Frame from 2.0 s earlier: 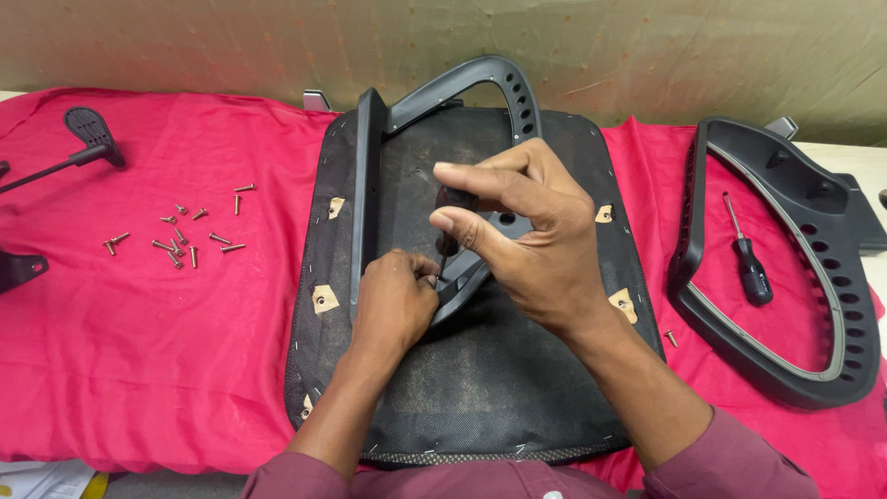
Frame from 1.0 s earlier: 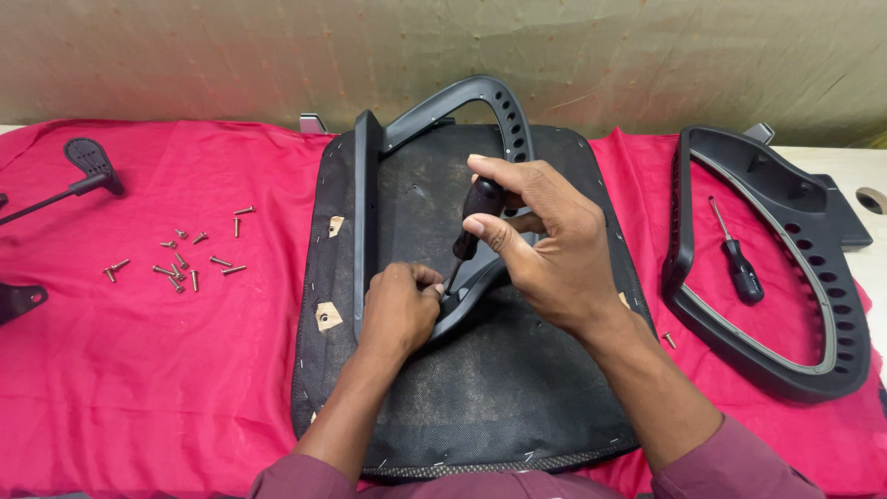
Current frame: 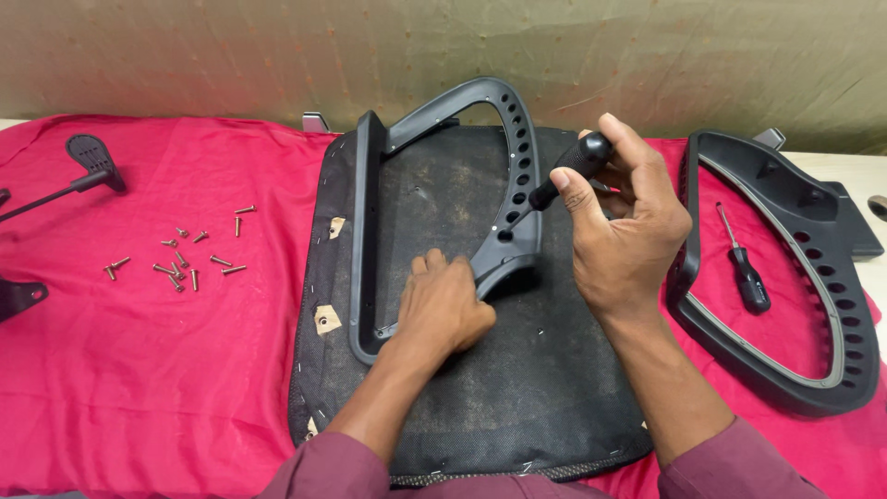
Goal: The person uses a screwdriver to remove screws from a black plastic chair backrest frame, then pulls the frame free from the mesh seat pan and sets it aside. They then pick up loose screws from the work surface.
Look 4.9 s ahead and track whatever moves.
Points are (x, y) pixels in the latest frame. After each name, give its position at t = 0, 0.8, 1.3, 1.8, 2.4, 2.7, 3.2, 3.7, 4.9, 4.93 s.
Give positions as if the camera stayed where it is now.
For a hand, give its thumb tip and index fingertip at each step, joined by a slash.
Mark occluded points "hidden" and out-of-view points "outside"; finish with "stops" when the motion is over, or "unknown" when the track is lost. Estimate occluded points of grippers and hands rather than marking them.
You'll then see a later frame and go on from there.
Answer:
black-handled screwdriver: (554, 184) (499, 208) (489, 215) (472, 221) (458, 221) (453, 224) (461, 227) (454, 222) (476, 209) (477, 206)
black plastic chair frame with holes: (443, 212) (416, 236) stops
left hand: (471, 308)/(459, 280) (480, 346)/(461, 259) (480, 344)/(457, 262) stops
right hand: (557, 171)/(605, 120) (493, 201)/(519, 140) (484, 216)/(494, 156) (471, 223)/(461, 167) (461, 225)/(432, 175) (470, 230)/(426, 185) (463, 236)/(437, 187) (446, 244)/(425, 203) (451, 206)/(460, 163) (459, 206)/(464, 163)

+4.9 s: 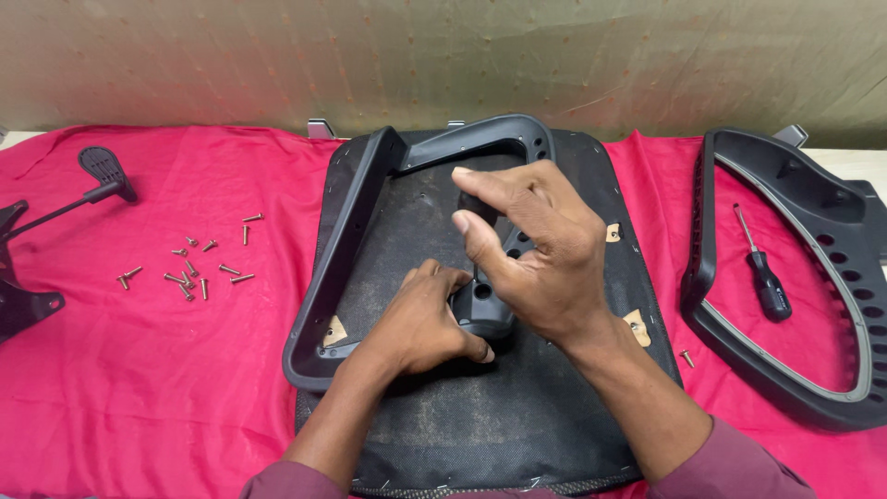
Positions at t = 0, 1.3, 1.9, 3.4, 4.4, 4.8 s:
black-handled screwdriver: (477, 219) (473, 231) (478, 230) stops
left hand: (488, 359)/(462, 275) (485, 359)/(463, 271) (483, 361)/(463, 271) (459, 367)/(459, 293) (481, 308)/(476, 304) (474, 300)/(473, 292)
right hand: (459, 220)/(463, 176) (472, 224)/(469, 186) (453, 221)/(466, 180) (483, 230)/(475, 187) (450, 250)/(460, 205) (455, 248)/(464, 205)

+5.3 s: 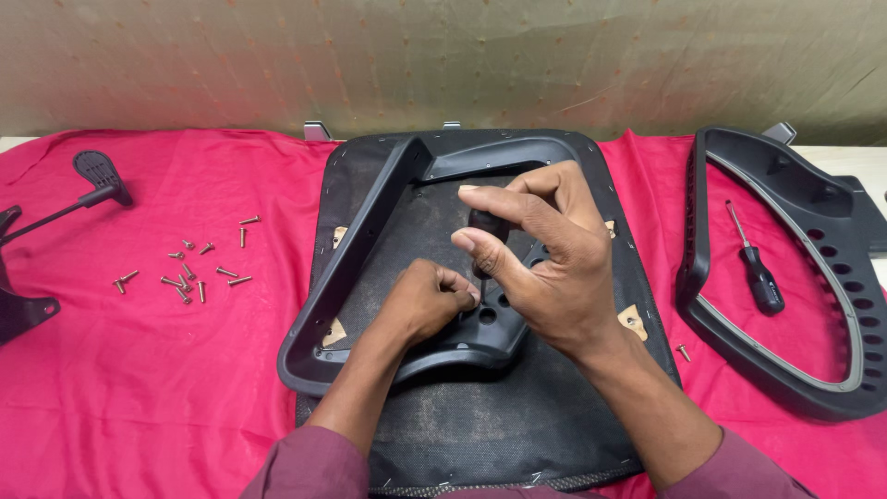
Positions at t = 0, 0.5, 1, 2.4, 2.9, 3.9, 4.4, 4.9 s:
black-handled screwdriver: (486, 236) (498, 230) (517, 224) (563, 208) (566, 203) (542, 217) (515, 220) (544, 205)
black plastic chair frame with holes: (434, 259) (434, 261) (435, 259) (439, 263) (424, 264) (414, 258) (402, 262) (404, 263)
left hand: (475, 302)/(471, 303) (473, 302)/(473, 302) (484, 298)/(473, 301) (550, 338)/(502, 293) (487, 362)/(475, 293) (499, 348)/(460, 314) (463, 355)/(421, 304) (539, 301)/(511, 259)
right hand: (462, 242)/(472, 197) (477, 237)/(490, 172) (498, 225)/(520, 163) (544, 203)/(589, 142) (551, 202)/(605, 150) (536, 213)/(585, 166) (503, 222)/(543, 176) (532, 203)/(575, 151)

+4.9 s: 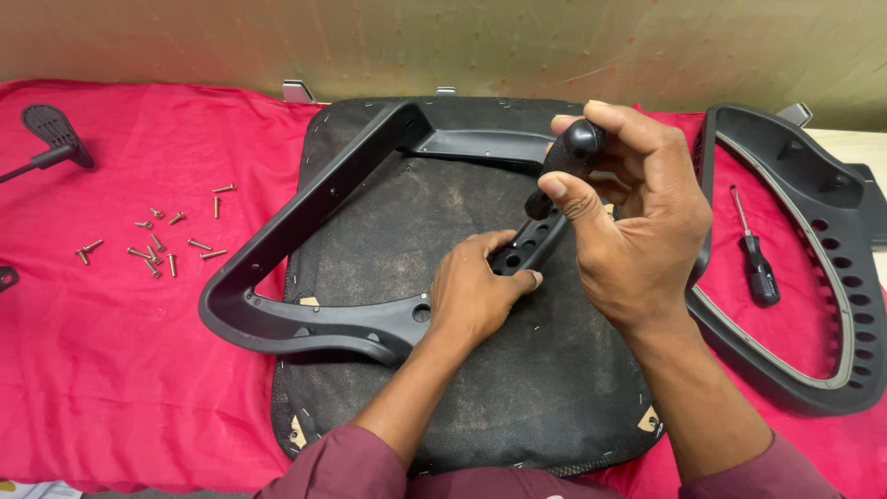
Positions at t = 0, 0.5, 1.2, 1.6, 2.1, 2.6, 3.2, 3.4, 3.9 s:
black-handled screwdriver: (556, 177) (536, 171) (514, 189) (481, 199) (499, 203) (514, 189) (507, 201) (503, 209) (501, 212)
left hand: (537, 282)/(509, 237) (543, 279)/(512, 235) (521, 305)/(498, 260) (520, 307)/(505, 277) (519, 312)/(497, 267) stops
right hand: (543, 174)/(595, 118) (522, 178)/(539, 103) (483, 212)/(494, 144) (463, 197)/(455, 148) (479, 191)/(475, 142) (504, 165)/(506, 103) (497, 184)/(487, 127) (479, 198)/(476, 142) (491, 196)/(478, 144)

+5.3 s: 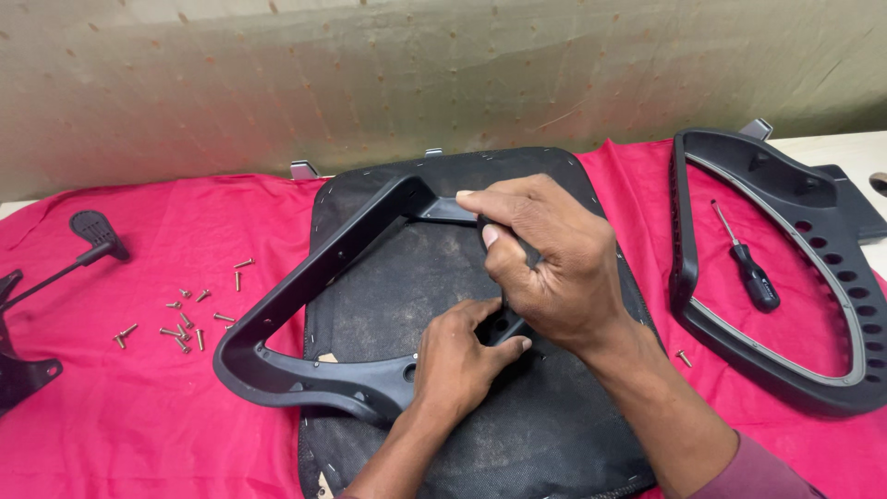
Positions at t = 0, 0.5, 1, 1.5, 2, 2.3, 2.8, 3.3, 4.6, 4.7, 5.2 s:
black-handled screwdriver: (504, 252) (495, 252) (496, 246) (502, 244) (498, 257) (480, 269) (467, 274) (465, 266) (519, 230) (528, 228) (523, 241)
black plastic chair frame with holes: (395, 294) (393, 295) (393, 295) (390, 296) (394, 291) (396, 281) (395, 285) (406, 281) (399, 279) (396, 280) (386, 269)
left hand: (525, 345)/(495, 302) (528, 348)/(495, 304) (527, 347)/(496, 302) (524, 351)/(495, 301) (515, 379)/(497, 315) (482, 388)/(485, 326) (490, 391)/(477, 335) (470, 390)/(451, 326) (502, 378)/(471, 330) (544, 371)/(504, 326) (497, 395)/(471, 327)
right hand: (484, 233)/(469, 197) (482, 237)/(476, 188) (479, 226)/(473, 186) (476, 229)/(486, 181) (473, 236)/(484, 187) (471, 250)/(463, 205) (447, 263)/(446, 210) (445, 241)/(448, 187) (517, 217)/(538, 151) (521, 212)/(544, 148) (518, 224)/(532, 161)

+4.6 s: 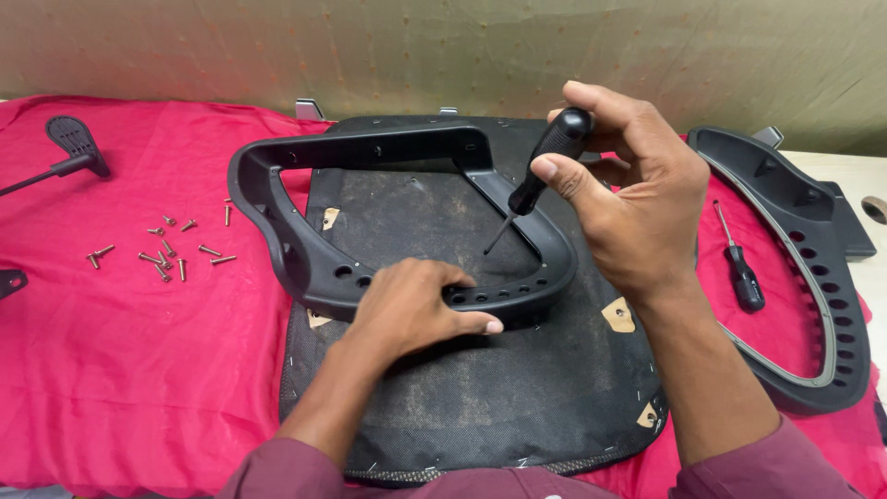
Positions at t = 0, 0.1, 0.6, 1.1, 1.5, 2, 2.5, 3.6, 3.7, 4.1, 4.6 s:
black-handled screwdriver: (538, 176) (547, 176) (542, 187) (531, 196) (519, 200) (519, 202) (516, 209) (531, 206) stops
black plastic chair frame with holes: (398, 225) (395, 225) (386, 213) stops
left hand: (492, 333)/(464, 285) (535, 329)/(498, 284) (486, 348)/(465, 282) (519, 321)/(486, 279) (516, 318)/(489, 282) (519, 319)/(490, 282) (525, 325)/(494, 293) (514, 333)/(482, 317) (516, 333)/(481, 317) (533, 328)/(479, 315) (535, 325)/(482, 312)
right hand: (537, 162)/(571, 93) (543, 158)/(577, 91) (540, 168)/(564, 102) (532, 182)/(544, 106) (503, 186)/(517, 125) (506, 175)/(517, 121) (496, 193)/(507, 137) (539, 171)/(543, 133) (530, 166)/(531, 126) (545, 164)/(541, 123) (513, 168)/(532, 119)

